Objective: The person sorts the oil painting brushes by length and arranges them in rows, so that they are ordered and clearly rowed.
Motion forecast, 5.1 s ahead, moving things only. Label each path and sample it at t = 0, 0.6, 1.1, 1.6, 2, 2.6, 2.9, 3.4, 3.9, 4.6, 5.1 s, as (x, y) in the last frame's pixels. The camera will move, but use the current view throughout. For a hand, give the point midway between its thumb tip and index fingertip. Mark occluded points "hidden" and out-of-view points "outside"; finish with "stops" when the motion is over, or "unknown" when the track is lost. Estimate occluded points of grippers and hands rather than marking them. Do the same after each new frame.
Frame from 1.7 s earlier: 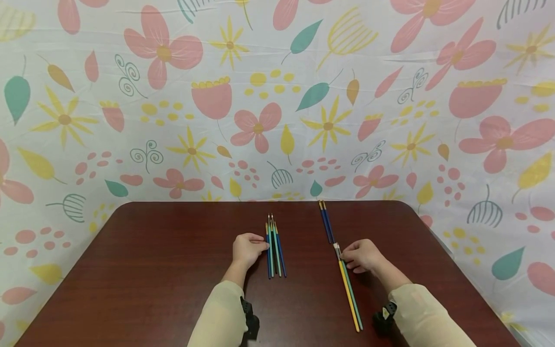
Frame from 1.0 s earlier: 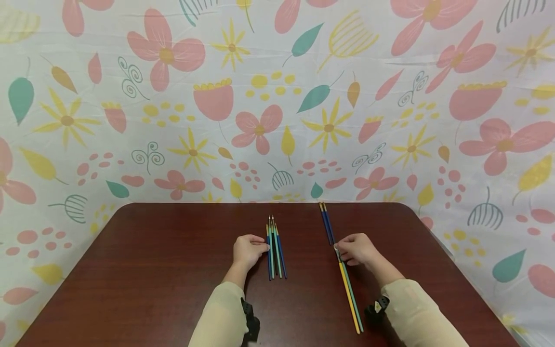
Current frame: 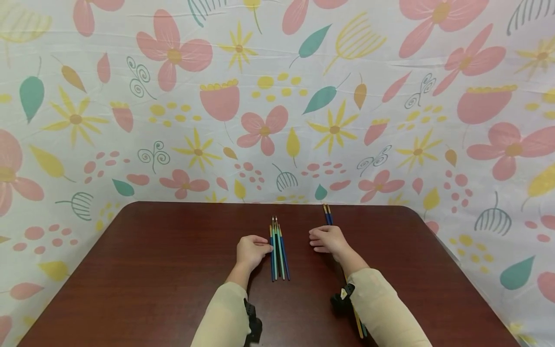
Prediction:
short blue paintbrush: (284, 253) (284, 253) (284, 253) (284, 253) (283, 253) (287, 257) (287, 256) (293, 249) (306, 246) (335, 235) (340, 224)
right hand: (320, 231) (304, 224) (295, 223) (295, 224) (291, 227) (287, 235) (289, 233) (300, 223) (314, 224) (343, 213) (347, 205)

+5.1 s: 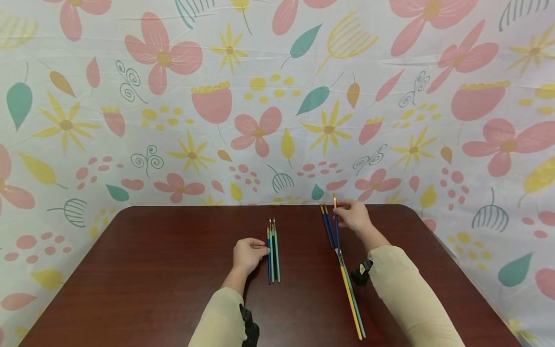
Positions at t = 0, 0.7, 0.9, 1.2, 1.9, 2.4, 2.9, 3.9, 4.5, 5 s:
right hand: (344, 205) (341, 203) (341, 205) (340, 208) (339, 212) (342, 209) (341, 208) (330, 215) (319, 219) (306, 221)

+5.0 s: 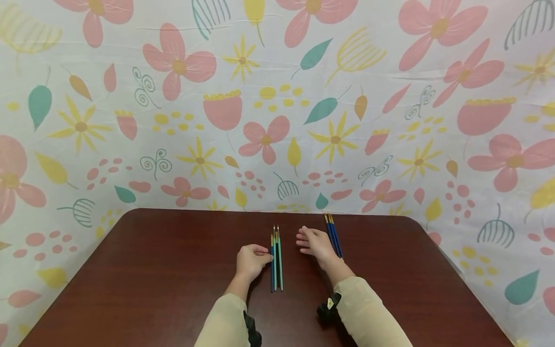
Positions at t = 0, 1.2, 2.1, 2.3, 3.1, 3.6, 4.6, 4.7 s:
long mint-green paintbrush: (280, 259) (280, 259) (279, 259) (279, 259) (280, 260) (284, 259) (301, 261) (303, 261)
right hand: (311, 228) (296, 231) (286, 237) (286, 237) (288, 238) (291, 235) (306, 234) (309, 234)

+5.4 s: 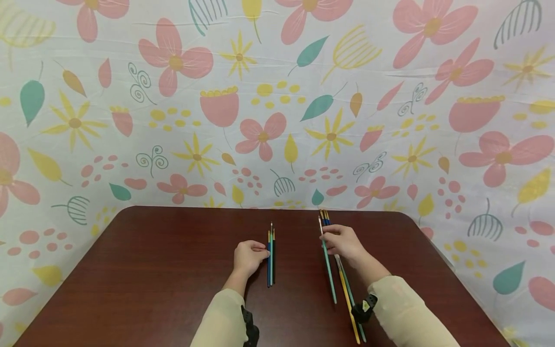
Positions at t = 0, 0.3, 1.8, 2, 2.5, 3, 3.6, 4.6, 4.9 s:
long mint-green paintbrush: (328, 261) (338, 265) (357, 289) (357, 290) (356, 294) (355, 296) (349, 280) stops
right hand: (332, 231) (342, 234) (358, 263) (357, 264) (356, 268) (355, 269) (354, 260) (330, 246) (321, 243)

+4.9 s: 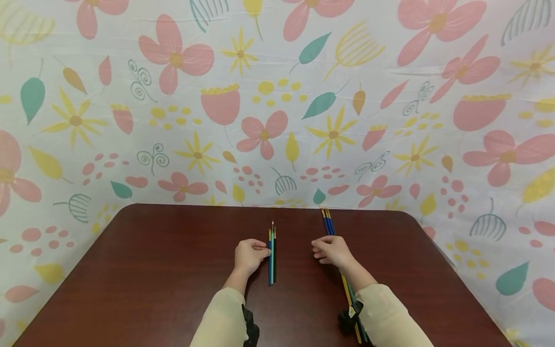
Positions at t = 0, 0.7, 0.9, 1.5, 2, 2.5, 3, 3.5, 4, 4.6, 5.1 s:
short black paintbrush: (276, 255) (276, 255) (276, 255) (276, 255) (276, 255) (276, 255) (276, 258) (278, 259) (283, 255) (290, 253) (300, 250)
right hand: (322, 243) (305, 237) (302, 235) (294, 231) (290, 231) (289, 232) (283, 237) (282, 238) (289, 231) (298, 227) (308, 228)

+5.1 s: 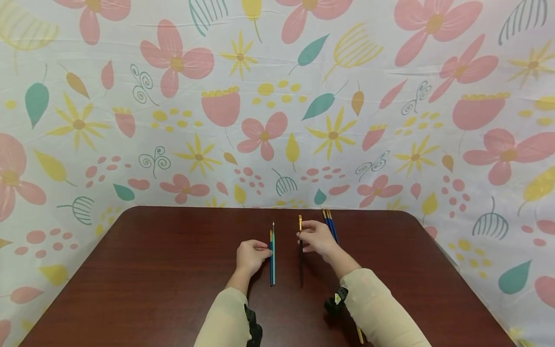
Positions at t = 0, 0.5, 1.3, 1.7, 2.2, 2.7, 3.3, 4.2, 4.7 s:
short black paintbrush: (301, 251) (312, 248) (328, 243) (335, 238) (339, 233) (340, 230) (338, 231) (337, 231) (332, 217)
right hand: (309, 228) (320, 230) (338, 225) (344, 223) (348, 221) (348, 222) (345, 222) (346, 221) (339, 222)

